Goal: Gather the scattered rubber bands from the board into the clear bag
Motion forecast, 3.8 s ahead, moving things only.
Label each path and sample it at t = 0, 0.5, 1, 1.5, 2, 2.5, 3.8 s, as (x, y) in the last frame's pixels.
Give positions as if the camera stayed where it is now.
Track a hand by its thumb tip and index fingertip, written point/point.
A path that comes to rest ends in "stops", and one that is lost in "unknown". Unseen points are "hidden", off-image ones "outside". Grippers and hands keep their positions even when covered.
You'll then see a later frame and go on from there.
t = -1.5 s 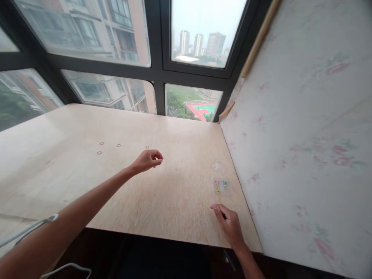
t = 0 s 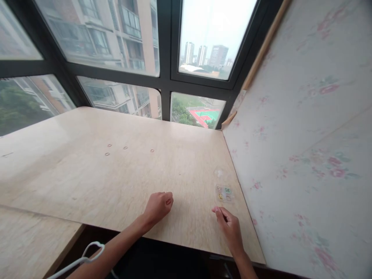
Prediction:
small rubber band: (152, 150) (152, 150) (158, 158) (165, 166) (205, 177) hidden hidden
left hand: (168, 200)/(165, 206) (160, 204)/(150, 217) (159, 208)/(152, 217) (158, 207)/(151, 216) (159, 206)/(149, 214) (160, 206)/(150, 214) (104, 156)/(106, 152)
right hand: (215, 209)/(211, 214) (154, 161)/(155, 156) (150, 158)/(153, 154) (163, 168)/(164, 167) (201, 177)/(203, 178) (235, 196)/(235, 196) (214, 209)/(213, 206)

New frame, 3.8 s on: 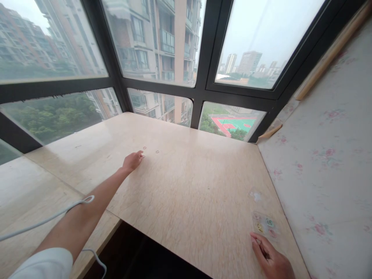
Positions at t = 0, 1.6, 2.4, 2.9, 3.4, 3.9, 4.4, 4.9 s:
small rubber band: (157, 152) (157, 152) (157, 152) (157, 152) (157, 152) (160, 156) (164, 160) (166, 163)
left hand: (141, 157)/(143, 153) (256, 215)/(262, 215) outside unknown
right hand: (253, 242)/(250, 236) (261, 239)/(255, 236) (261, 241)/(255, 236) (207, 179)/(204, 178) (157, 157)/(160, 153) (157, 158)/(158, 155) (164, 160)/(166, 161) (166, 167)/(168, 164)

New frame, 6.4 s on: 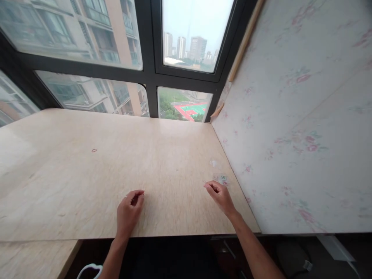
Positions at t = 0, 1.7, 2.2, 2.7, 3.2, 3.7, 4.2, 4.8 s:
small rubber band: (94, 150) (94, 150) (107, 148) (120, 145) (201, 162) hidden hidden hidden
left hand: (142, 195)/(143, 193) (90, 154)/(87, 151) (93, 152)/(95, 151) (117, 148)/(121, 146) (201, 165)/(203, 164) (230, 183)/(231, 179) (203, 177)/(205, 175) (197, 178)/(200, 177)

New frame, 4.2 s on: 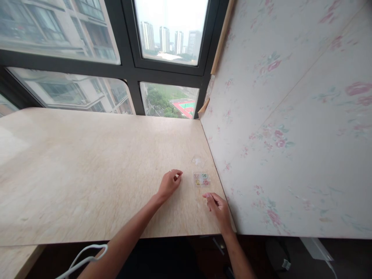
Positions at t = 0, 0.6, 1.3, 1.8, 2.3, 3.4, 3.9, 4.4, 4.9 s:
clear plastic lid with white label: (198, 161) (197, 160) (199, 157) (195, 174) (202, 178) stops
left hand: (181, 176)/(184, 175) (174, 178)/(178, 177) (174, 179)/(176, 176) (189, 188)/(182, 170) (193, 190)/(192, 170) (199, 187)/(198, 171) stops
right hand: (207, 195)/(203, 198) (193, 164)/(195, 151) (202, 157)/(199, 149) (203, 179)/(201, 161) (206, 187)/(210, 168) (204, 184)/(209, 171) stops

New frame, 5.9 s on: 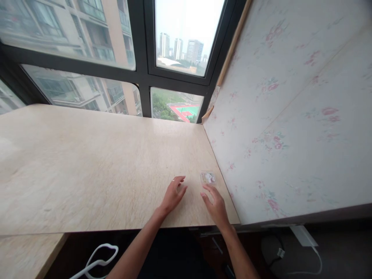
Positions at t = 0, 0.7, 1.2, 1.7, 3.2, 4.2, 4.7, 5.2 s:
small clear plastic box: (208, 179) (208, 179) (208, 179) (208, 179) (208, 179) (205, 176) (157, 182) (141, 187)
clear plastic lid with white label: (209, 177) (209, 177) (209, 177) (209, 177) (209, 177) (205, 175) (158, 181) (143, 185)
bunch of colorful rubber bands: (208, 180) (208, 180) (208, 180) (208, 180) (208, 180) (205, 177) (157, 184) (142, 188)
left hand: (185, 186)/(185, 177) (139, 203)/(145, 201) (141, 204)/(146, 202) (143, 203)/(146, 201) (145, 202)/(149, 198) (144, 201)/(148, 198) (148, 196)/(142, 181) (142, 191)/(139, 178)
right hand: (204, 192)/(202, 186) (179, 197)/(186, 211) (179, 199)/(188, 213) (184, 196)/(193, 209) (184, 192)/(191, 206) (203, 181)/(200, 163) (158, 190)/(155, 166) (142, 190)/(140, 188)

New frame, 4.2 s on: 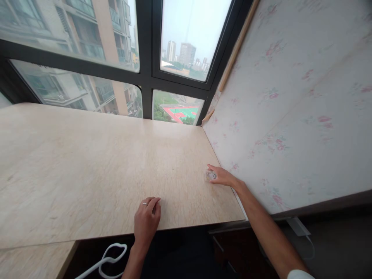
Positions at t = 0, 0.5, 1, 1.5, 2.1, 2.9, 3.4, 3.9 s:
small clear plastic box: (210, 177) (170, 184) (155, 189) (152, 187) (104, 185) (87, 158) (171, 174) (208, 180)
clear plastic lid with white label: (211, 175) (171, 183) (156, 187) (153, 185) (179, 171) (204, 181) (220, 172) (208, 159)
bunch of colorful rubber bands: (210, 177) (170, 185) (155, 189) (152, 189) (106, 186) (99, 168) stops
left hand: (158, 203)/(160, 200) (164, 197)/(155, 183) (158, 193)/(151, 180) (154, 192)/(147, 179) (97, 180)/(102, 176) (103, 153)/(84, 149) (178, 179)/(172, 165) (212, 187)/(206, 172)
right hand: (210, 182)/(206, 164) (173, 191)/(168, 168) (159, 191)/(156, 190) (156, 189)/(148, 185) (180, 173)/(177, 167) (208, 178)/(202, 174) (222, 172)/(222, 165) (207, 161)/(210, 156)

